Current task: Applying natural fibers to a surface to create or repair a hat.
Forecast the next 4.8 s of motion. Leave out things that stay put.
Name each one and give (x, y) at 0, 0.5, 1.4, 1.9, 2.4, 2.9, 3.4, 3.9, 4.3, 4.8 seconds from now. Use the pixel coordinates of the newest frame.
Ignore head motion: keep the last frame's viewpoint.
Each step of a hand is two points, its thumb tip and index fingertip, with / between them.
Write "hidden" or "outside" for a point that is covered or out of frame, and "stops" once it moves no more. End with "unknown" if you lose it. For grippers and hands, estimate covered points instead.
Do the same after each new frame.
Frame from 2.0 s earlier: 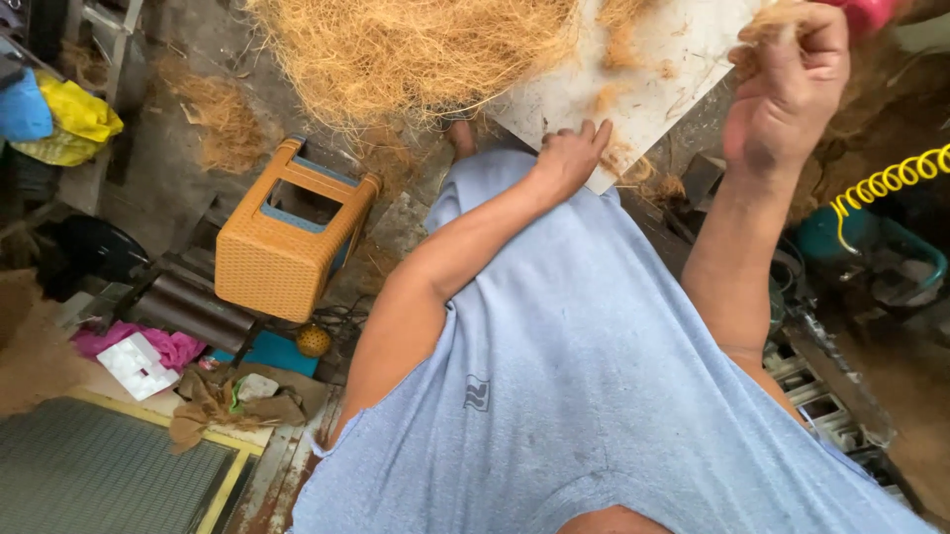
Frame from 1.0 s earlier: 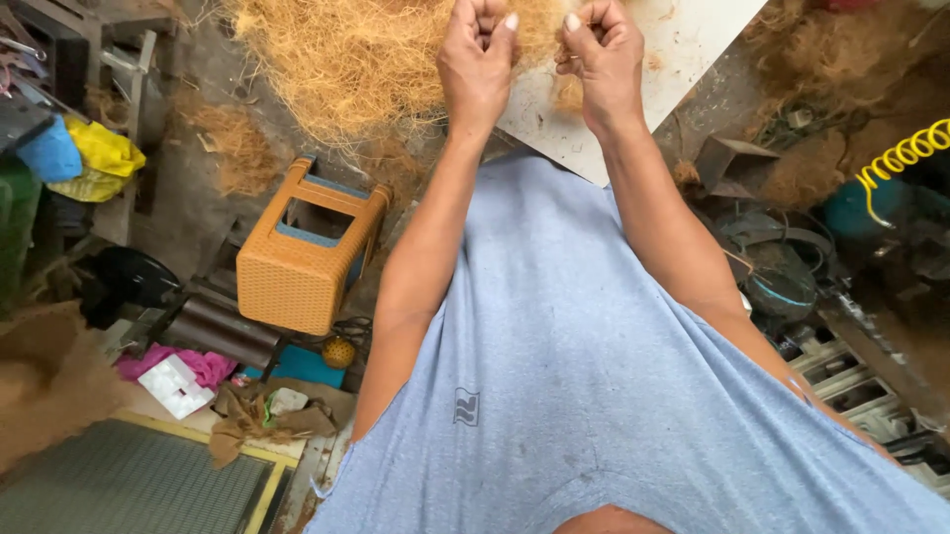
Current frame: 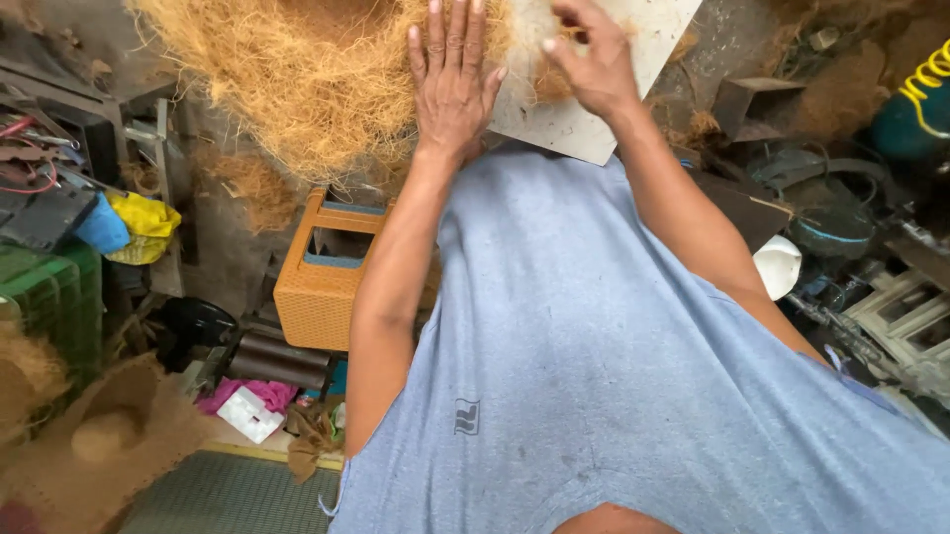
small clump of coconut fiber: (549, 82) (551, 78) (596, 92) (581, 75) (590, 78) (583, 68) (583, 87) (600, 57) (585, 95) (578, 95)
left hand: (508, 62)/(479, 12) (561, 144)/(561, 113) (571, 91)/(569, 79) (583, 69)/(578, 82) (583, 77)/(588, 64) (571, 69)/(570, 53) (577, 79)/(568, 72) (591, 86)/(568, 41) (592, 92)/(581, 71) (563, 90)/(563, 72)
right hand: (546, 42)/(554, 1) (574, 77)/(561, 34) (607, 63)/(605, 59) (587, 79)/(587, 60) (595, 71)/(601, 65) (601, 58)/(609, 63) (598, 69)/(592, 38) (616, 31)/(620, 38) (601, 70)/(599, 63) (620, 58)/(621, 50)

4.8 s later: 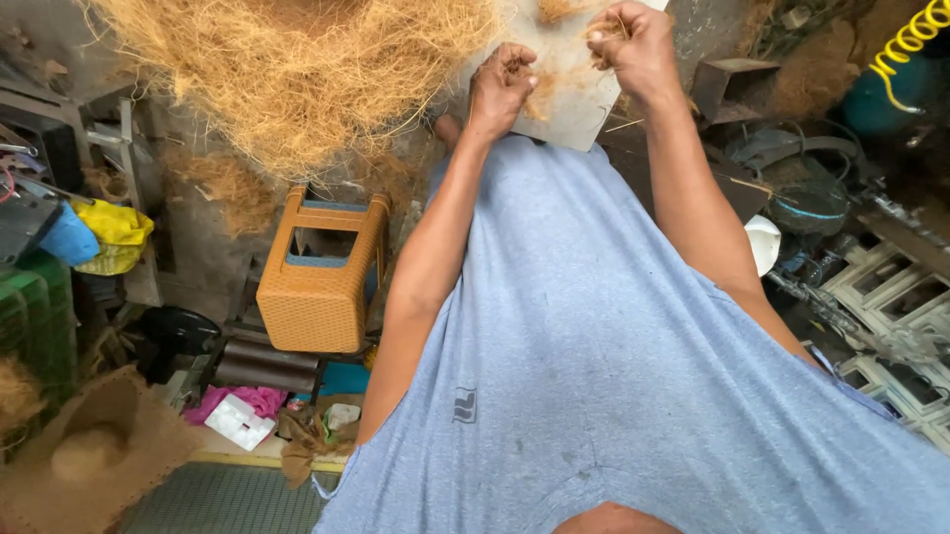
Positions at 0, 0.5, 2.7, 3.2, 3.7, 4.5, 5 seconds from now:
small clump of coconut fiber: (549, 83) (573, 70) hidden hidden (476, 62) (487, 82) (592, 157)
left hand: (534, 78)/(532, 60) (564, 85)/(570, 56) (479, 33)/(450, 2) (536, 56)/(511, 10) (453, 8)/outside (456, 8)/outside (453, 3)/outside
right hand: (589, 44)/(590, 35) (580, 79)/(578, 69) unknown

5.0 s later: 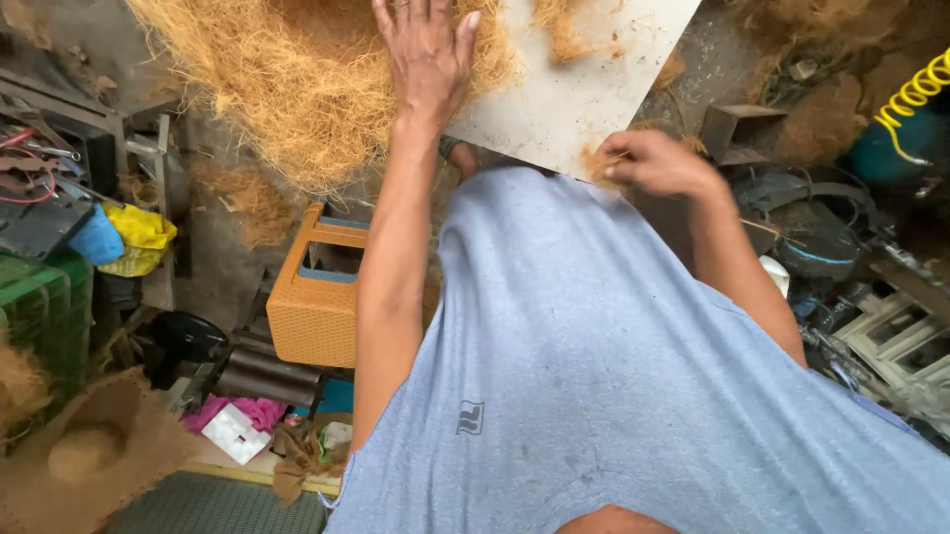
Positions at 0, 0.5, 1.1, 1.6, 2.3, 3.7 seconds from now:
small clump of coconut fiber: (600, 165) (634, 62) (598, 53) (587, 60) (853, 55) (456, 57)
left hand: (473, 14)/outside (607, 91)/(597, 55) (574, 60)/(557, 66) (578, 27)/(576, 41) (606, 65)/(609, 45) (462, 72)/(425, 36)
right hand: (609, 173)/(598, 168) (634, 63)/(655, 43) (590, 64)/(605, 42) (600, 60)/(606, 58) (856, 74)/(870, 60) (502, 24)/(511, 36)

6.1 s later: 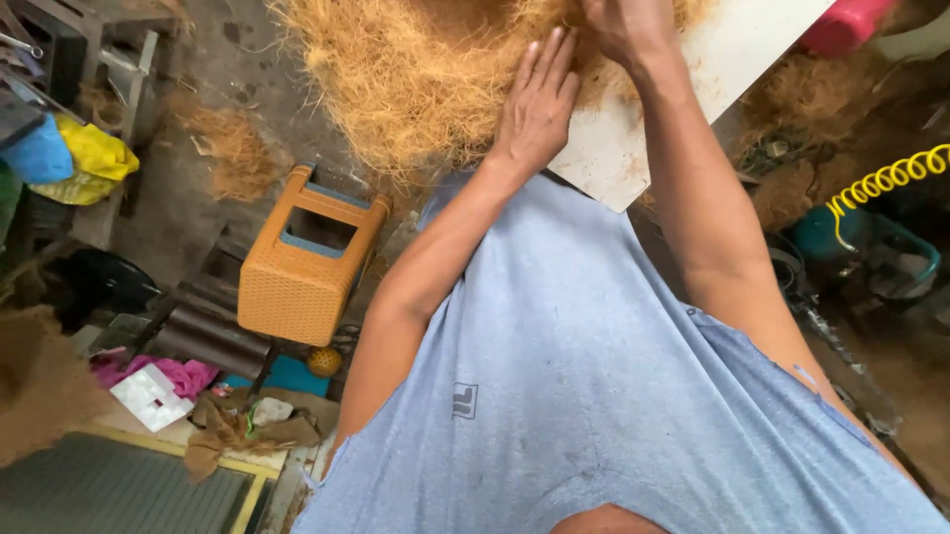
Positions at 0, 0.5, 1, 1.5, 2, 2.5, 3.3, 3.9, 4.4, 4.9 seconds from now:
long clump of coconut fiber: (680, 53) (680, 53) (680, 53) (680, 53) (680, 53) (680, 53) (748, 91) (780, 101) (765, 94) (778, 120)
left hand: (551, 88)/(574, 74) (557, 48)/(565, 48) (547, 87)/(549, 89) (505, 169)/(505, 160) (660, 154)/(656, 151) (646, 157)/(653, 138) (733, 75)/(714, 42) (771, 72)/(766, 71) (761, 82)/(743, 54) (753, 106)/(750, 82)

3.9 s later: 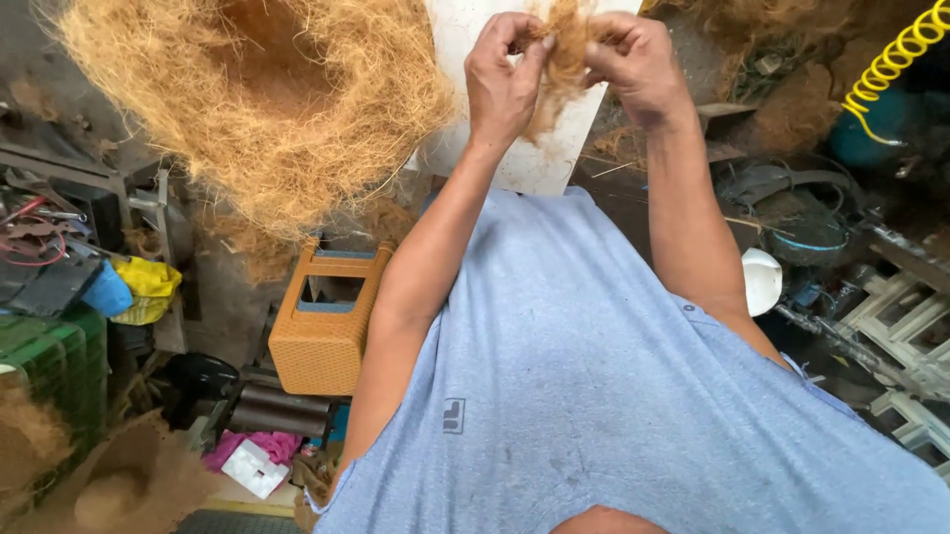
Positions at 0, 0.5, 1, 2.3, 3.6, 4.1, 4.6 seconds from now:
coconut fiber hat: (264, 96) (264, 96) (264, 96) (264, 96) (327, 132) (288, 159) (288, 159)
long clump of coconut fiber: (560, 62) (561, 56) (593, 73) (546, 55) (413, 154) (408, 157) (522, 115)
left hand: (544, 38)/(542, 37) (560, 45)/(541, 23) (564, 70)/(552, 48) (508, 151)/(506, 138) (277, 189)/(276, 199) (479, 180)/(409, 112) (483, 127)/(505, 61)
right hand: (574, 50)/(569, 34) (563, 52)/(560, 47) (619, 30)/(624, 25) outside (494, 88)/(502, 81) (487, 90)/(496, 79) (615, 49)/(609, 11)

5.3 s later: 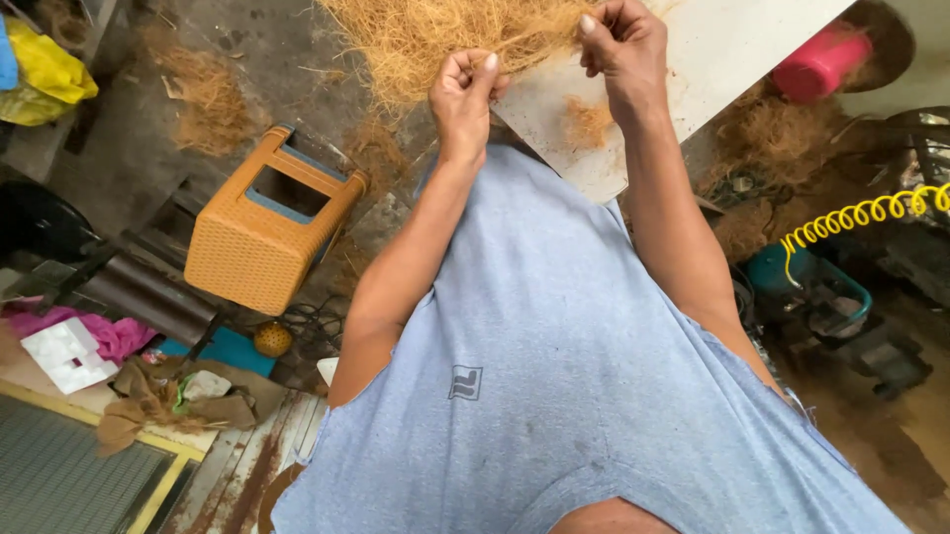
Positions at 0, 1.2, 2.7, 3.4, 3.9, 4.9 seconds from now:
coconut fiber hat: (438, 27) (438, 27) (438, 27) (470, 17) (461, 12) (418, 19)
left hand: (493, 60)/(488, 59) (498, 47)/(472, 28) (534, 86)/(526, 47) (409, 73)/(369, 58) (378, 58)/(347, 36) (596, 135)/(601, 121)
right hand: (578, 17)/(587, 31) (587, 13)/(590, 11) (586, 0)/(588, 26) (515, 75)/(515, 23) (503, 64)/(502, 14) (678, 103)/(693, 50)

